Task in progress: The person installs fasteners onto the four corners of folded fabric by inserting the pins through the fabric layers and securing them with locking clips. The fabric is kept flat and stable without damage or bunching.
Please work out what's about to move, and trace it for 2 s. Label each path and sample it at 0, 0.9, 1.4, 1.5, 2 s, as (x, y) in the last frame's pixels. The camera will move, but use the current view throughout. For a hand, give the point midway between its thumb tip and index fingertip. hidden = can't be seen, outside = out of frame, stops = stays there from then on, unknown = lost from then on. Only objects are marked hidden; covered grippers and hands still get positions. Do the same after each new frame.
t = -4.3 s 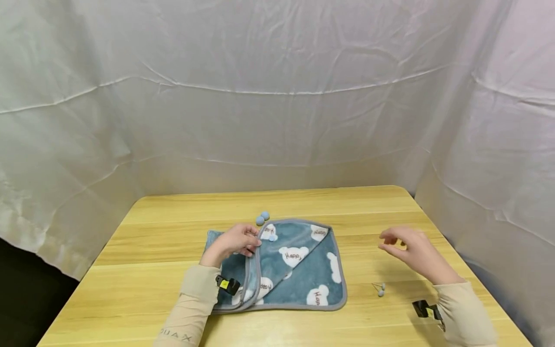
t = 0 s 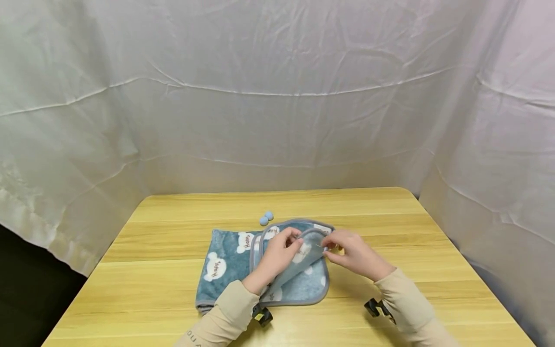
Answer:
small blue-headed pin: (325, 251) (312, 252) hidden hidden hidden
left hand: (306, 238) (308, 240) (314, 249) (311, 247) (281, 217)
right hand: (324, 250) (313, 243) (315, 251) stops

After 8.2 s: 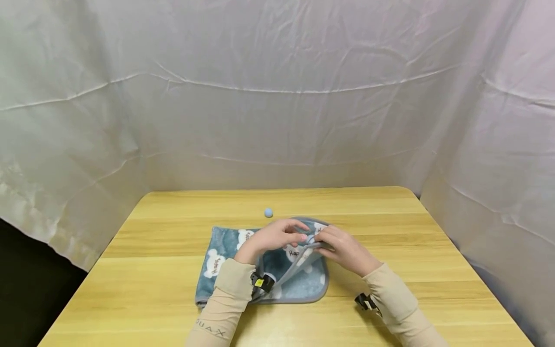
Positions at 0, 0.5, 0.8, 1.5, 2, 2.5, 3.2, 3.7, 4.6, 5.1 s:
small blue-headed pin: hidden hidden hidden (305, 238) (283, 230) stops
small blue-headed pin: hidden hidden hidden hidden (383, 293) (383, 293) (383, 293) (383, 293) (383, 292) (377, 284)
left hand: (309, 234) (304, 242) (312, 253) (300, 239) (274, 234) (266, 237) (277, 234) (304, 269) (311, 301) (308, 286)
right hand: (315, 248) (317, 248) (317, 248) (325, 232) (358, 230) (372, 244) (382, 268) (383, 294) (385, 294) (375, 286)

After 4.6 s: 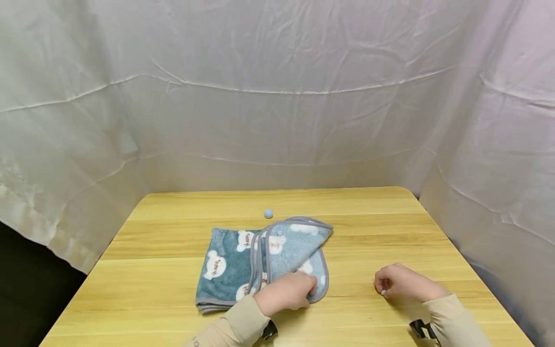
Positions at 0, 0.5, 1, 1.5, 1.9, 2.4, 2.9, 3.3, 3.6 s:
small blue-headed pin: (383, 292) (377, 284) (348, 262) (314, 264) (311, 262) (308, 258) hidden hidden hidden
left hand: (311, 301) (309, 287) (307, 264) (302, 254) (302, 255) (303, 257) (305, 261) (298, 251) (279, 221)
right hand: (385, 294) (376, 286) (345, 263) (313, 264) (310, 262) stops

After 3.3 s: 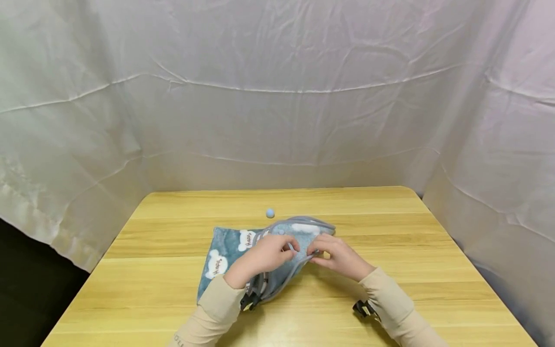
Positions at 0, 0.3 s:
left hand: (299, 251) (280, 221)

